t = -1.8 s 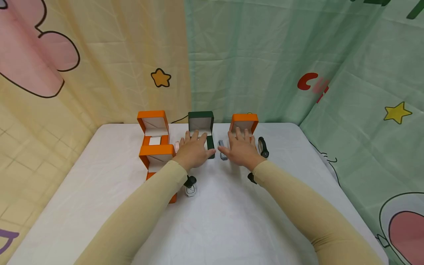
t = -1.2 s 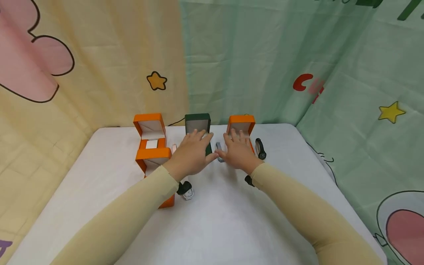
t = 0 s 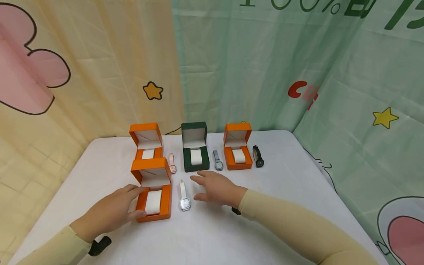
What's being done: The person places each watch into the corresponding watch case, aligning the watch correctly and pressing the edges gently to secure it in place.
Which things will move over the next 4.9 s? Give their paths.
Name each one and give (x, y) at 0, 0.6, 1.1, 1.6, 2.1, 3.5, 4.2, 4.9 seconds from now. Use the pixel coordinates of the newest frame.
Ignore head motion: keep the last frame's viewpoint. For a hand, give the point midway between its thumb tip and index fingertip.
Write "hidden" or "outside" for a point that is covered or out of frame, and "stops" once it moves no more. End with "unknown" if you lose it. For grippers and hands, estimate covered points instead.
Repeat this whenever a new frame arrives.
white wristwatch: (185, 202) (185, 202) (184, 203) (183, 203) (183, 202) (214, 157) (209, 160) (209, 161)
white watch cushion: (153, 202) (153, 202) (154, 202) (153, 200) (152, 197) (199, 167) (201, 163) (201, 163)
left hand: (143, 205) (146, 204) (150, 204) (151, 204) (149, 201) (196, 169) (198, 164) (198, 165)
right hand: (190, 190) (181, 206) (182, 210) (180, 210) (180, 207) (210, 158) (206, 160) (206, 162)

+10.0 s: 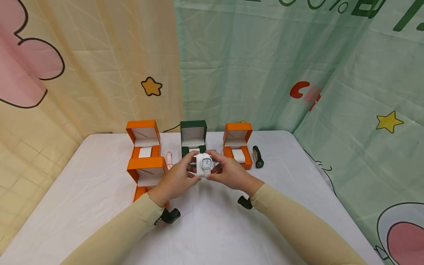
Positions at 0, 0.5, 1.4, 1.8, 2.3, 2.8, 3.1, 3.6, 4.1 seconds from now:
white wristwatch: (207, 164) (207, 164) (205, 164) (205, 164) (205, 164) (206, 165) (205, 165) (201, 169) (192, 177)
white watch cushion: (203, 165) (204, 165) (203, 166) (203, 166) (203, 166) (204, 166) (203, 166) (199, 170) (191, 178)
left hand: (199, 166) (199, 166) (200, 166) (199, 166) (200, 166) (200, 166) (199, 167) (194, 170) (186, 178)
right hand: (203, 165) (203, 166) (202, 166) (201, 165) (201, 164) (200, 165) (200, 165) (200, 170) (192, 178)

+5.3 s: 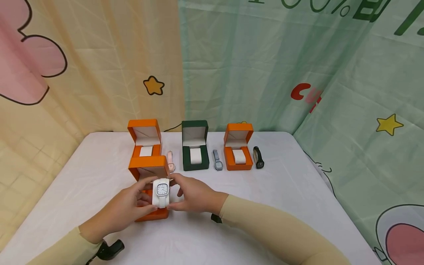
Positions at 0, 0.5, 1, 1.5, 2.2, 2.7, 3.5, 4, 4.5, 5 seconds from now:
white wristwatch: (162, 191) (156, 192) (152, 194) stops
white watch cushion: (160, 193) (154, 195) (151, 197) stops
left hand: (157, 194) (150, 196) (147, 199) (145, 198) (145, 200) stops
right hand: (164, 194) (157, 197) (154, 200) stops

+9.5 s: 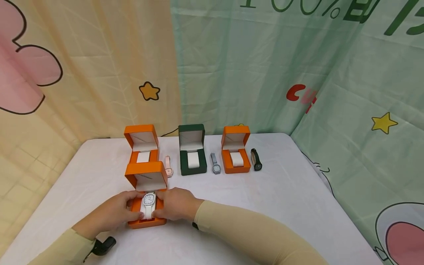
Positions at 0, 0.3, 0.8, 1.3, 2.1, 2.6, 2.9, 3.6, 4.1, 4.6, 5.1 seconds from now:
left hand: (144, 206) (144, 207) (141, 208) (122, 190) (130, 168) (130, 170) (131, 172) (129, 175) (128, 179) (129, 185) (128, 187)
right hand: (151, 206) (151, 206) (151, 206) (164, 201) (154, 163) (154, 166) (154, 168) (153, 172) (152, 178) (152, 183) (151, 186)

